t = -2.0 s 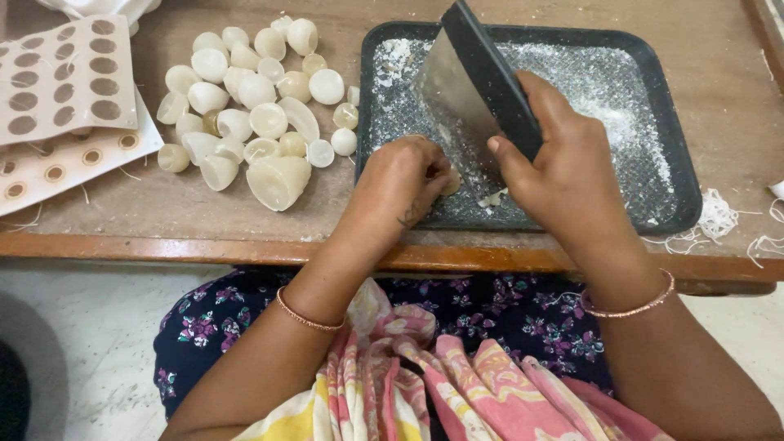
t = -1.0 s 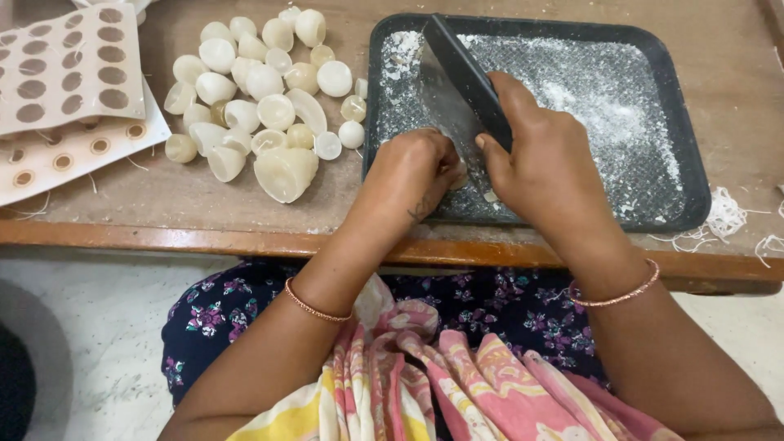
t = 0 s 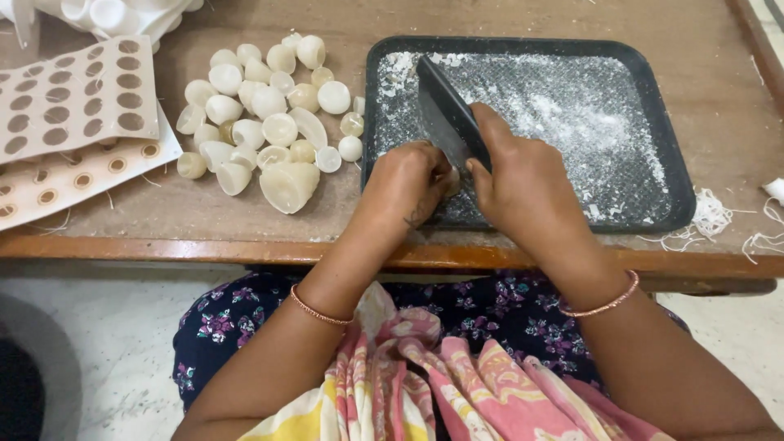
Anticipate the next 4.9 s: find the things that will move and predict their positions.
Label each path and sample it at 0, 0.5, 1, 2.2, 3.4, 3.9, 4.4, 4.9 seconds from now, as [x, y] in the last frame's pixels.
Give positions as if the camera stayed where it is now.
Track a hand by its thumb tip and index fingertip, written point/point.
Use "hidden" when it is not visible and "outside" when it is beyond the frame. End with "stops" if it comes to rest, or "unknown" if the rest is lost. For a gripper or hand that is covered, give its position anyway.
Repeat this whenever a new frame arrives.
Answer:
metal bench scraper with black handle: [447, 118] [468, 109] [473, 118] [454, 107] [449, 102] [467, 108] [423, 101] [461, 105]
left hand: [451, 179]/[440, 173] [452, 178]/[448, 165] [449, 186]/[441, 173] [448, 182]/[435, 175] [443, 186]/[432, 176] [438, 185]/[432, 177] [433, 185]/[428, 179] [440, 180]/[442, 166]
right hand: [471, 165]/[478, 105] [484, 137]/[496, 86] [487, 160]/[500, 104] [472, 142]/[481, 99] [467, 131]/[477, 85] [476, 144]/[490, 92] [444, 141]/[452, 89] [476, 134]/[487, 105]

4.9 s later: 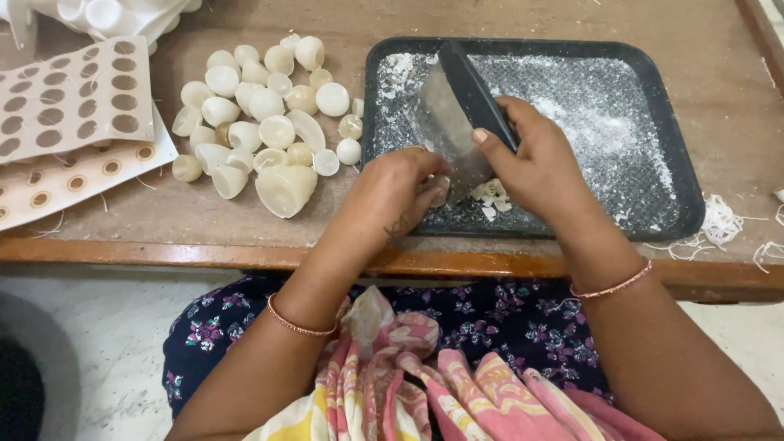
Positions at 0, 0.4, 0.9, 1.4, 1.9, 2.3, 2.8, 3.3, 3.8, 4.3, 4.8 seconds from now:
metal bench scraper with black handle: [463, 110] [461, 111] [453, 111] [465, 95] [432, 99] [458, 99] [452, 105] [426, 103] [478, 104] [456, 107] [433, 107]
left hand: [442, 187]/[444, 172] [444, 204]/[439, 184] [443, 199]/[438, 182] [445, 197]/[435, 183] [445, 197]/[432, 187] [446, 201]/[434, 186] [447, 199]/[434, 186] [443, 197]/[436, 183] [441, 195]/[444, 175] [435, 193]/[441, 179] [441, 193]/[438, 178]
right hand: [478, 140]/[490, 110] [471, 144]/[484, 145] [463, 152]/[481, 137] [481, 136]/[494, 69] [454, 148]/[460, 85] [481, 137]/[481, 84] [470, 141]/[482, 81] [449, 148]/[460, 87] [495, 136]/[510, 82] [474, 144]/[487, 84] [455, 143]/[462, 85]

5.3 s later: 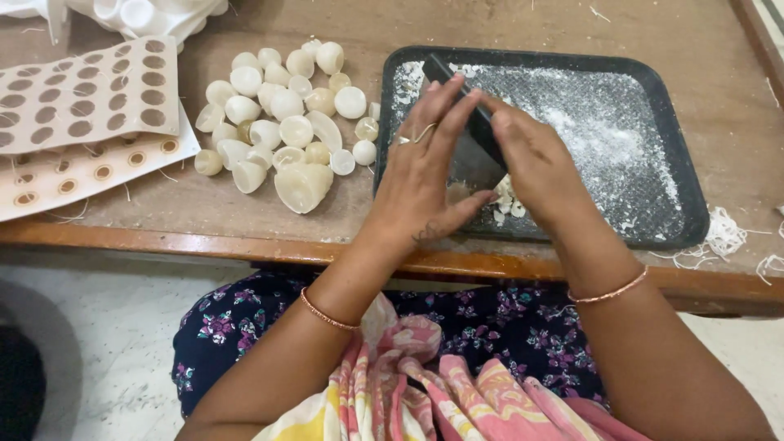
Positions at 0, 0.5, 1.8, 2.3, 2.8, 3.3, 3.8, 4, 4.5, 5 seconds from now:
metal bench scraper with black handle: [467, 125] [464, 125] [452, 100] [467, 95] [453, 90] [479, 93] [441, 100] [442, 98] [470, 93] [450, 101]
left hand: [491, 195]/[474, 92] [486, 194]/[484, 107] [452, 185]/[447, 178] [447, 184]/[451, 176] [451, 184]/[450, 176] [453, 189]/[449, 178] [457, 186]/[443, 178] [455, 184]/[452, 170] stops
right hand: [488, 122]/[481, 94] [634, 62]/[526, 71] [473, 131]/[484, 109] [480, 123]/[494, 95] [471, 122]/[479, 97] [498, 109]/[513, 83] [460, 129]/[470, 99] [461, 128]/[473, 98] [488, 128]/[500, 100] [467, 130]/[474, 107]

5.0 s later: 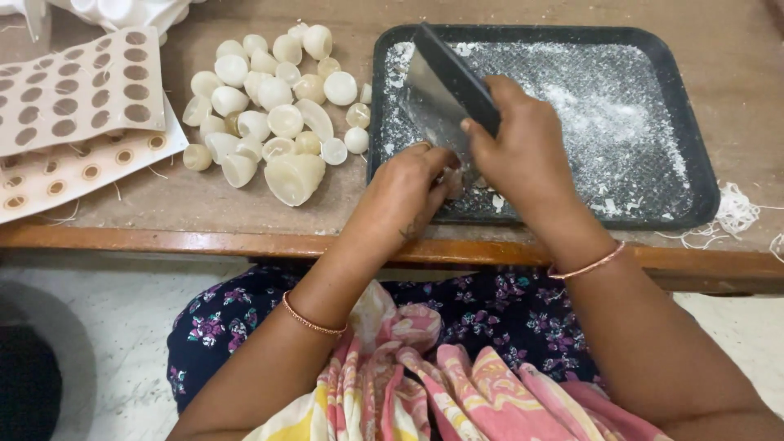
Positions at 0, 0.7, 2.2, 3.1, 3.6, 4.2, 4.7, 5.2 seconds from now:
metal bench scraper with black handle: [448, 93] [440, 92] [467, 83] [479, 86] [446, 92] [496, 74] [458, 95] [439, 91]
right hand: [467, 123]/[474, 99] [462, 122]/[472, 95] [484, 117]/[502, 78] [501, 118]/[510, 81] [470, 127]/[487, 94] [516, 107]/[529, 77] [478, 128]/[492, 94] [462, 121]/[473, 88]

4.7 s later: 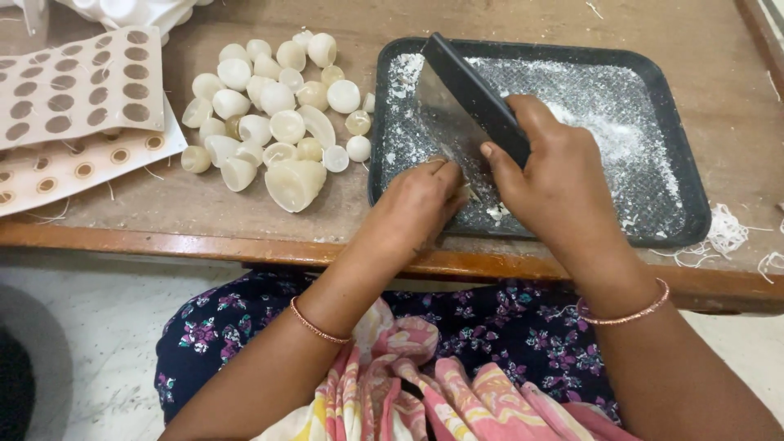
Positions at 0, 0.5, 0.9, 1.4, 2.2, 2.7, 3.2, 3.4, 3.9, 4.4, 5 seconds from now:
metal bench scraper with black handle: [468, 113] [449, 108] [468, 107] [488, 129] [478, 111] [483, 108] [441, 123] [480, 112] [486, 122] [464, 114] [488, 109]
left hand: [466, 196]/[451, 188] [463, 196]/[450, 186] [467, 196]/[459, 187] [473, 194]/[464, 188] [472, 196]/[460, 192] [472, 199]/[460, 196] [461, 207]/[457, 193] [469, 204]/[469, 183] [460, 202]/[458, 195] [456, 202]/[455, 196] [466, 199]/[452, 191]
right hand: [487, 145]/[501, 113] [470, 138]/[483, 106] [483, 129]/[497, 100] [515, 169]/[507, 136] [492, 152]/[509, 86] [497, 137]/[509, 77] [462, 156]/[463, 109] [493, 144]/[508, 92] [500, 152]/[516, 100] [477, 142]/[490, 90] [500, 143]/[519, 84]

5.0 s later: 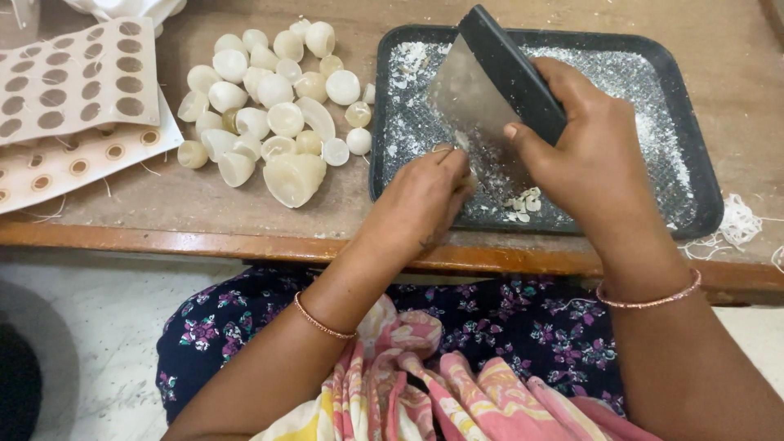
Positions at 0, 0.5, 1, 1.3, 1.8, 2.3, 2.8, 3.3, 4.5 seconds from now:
metal bench scraper with black handle: [492, 93] [462, 100] [492, 86] [504, 86] [503, 97] [490, 97] [474, 84] [468, 84] [489, 110]
left hand: [471, 187]/[456, 180] [467, 188]/[453, 180] [471, 191]/[465, 161] [473, 185]/[467, 176] [474, 188]/[467, 181] [462, 188]/[463, 185] [465, 187]/[462, 182] [466, 183]/[463, 182] [466, 183]/[472, 173]
right hand: [505, 129]/[525, 66] [480, 130]/[492, 77] [509, 113]/[520, 58] [524, 123]/[539, 65] [517, 135]/[533, 76] [504, 134]/[522, 73] [491, 114]/[506, 58] [486, 114]/[500, 60] [503, 132]/[523, 83]

